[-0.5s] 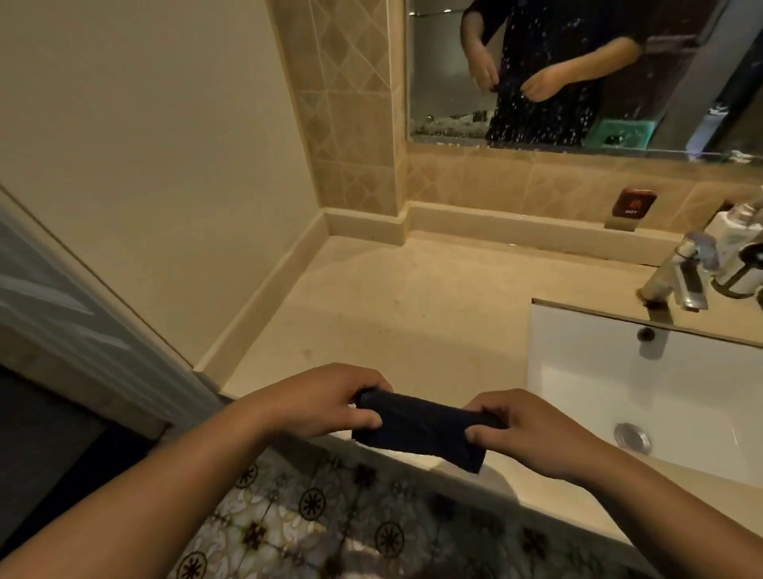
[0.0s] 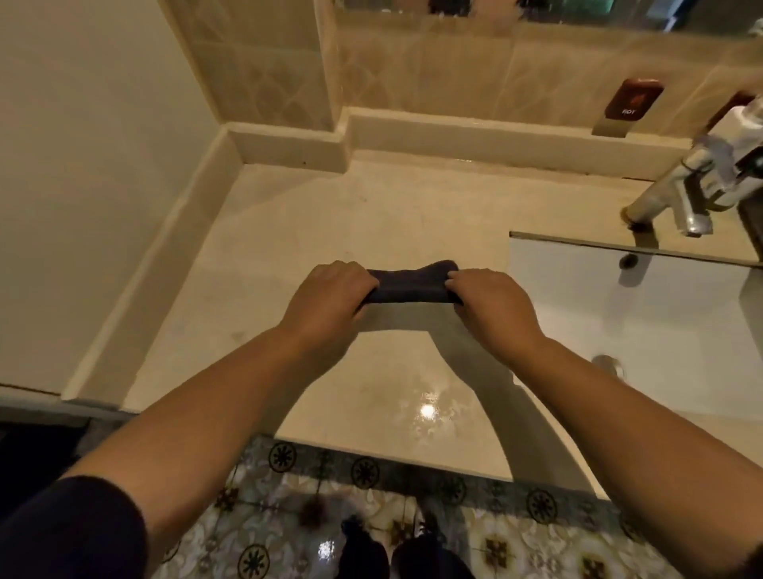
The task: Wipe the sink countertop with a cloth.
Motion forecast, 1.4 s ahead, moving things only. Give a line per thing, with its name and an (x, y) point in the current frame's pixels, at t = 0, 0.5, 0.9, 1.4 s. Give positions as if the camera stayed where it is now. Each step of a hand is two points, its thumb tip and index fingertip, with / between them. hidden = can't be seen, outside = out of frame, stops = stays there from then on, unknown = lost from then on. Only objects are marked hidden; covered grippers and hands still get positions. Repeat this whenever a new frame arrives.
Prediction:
folded dark navy cloth: (411, 284) (400, 350) (397, 360) (397, 361)
left hand: (356, 305)/(363, 307) (364, 378)/(368, 340) (388, 380)/(382, 330) (392, 384)/(383, 331)
right hand: (460, 303)/(453, 296) (425, 372)/(432, 354) (408, 374)/(416, 336) (406, 376)/(415, 335)

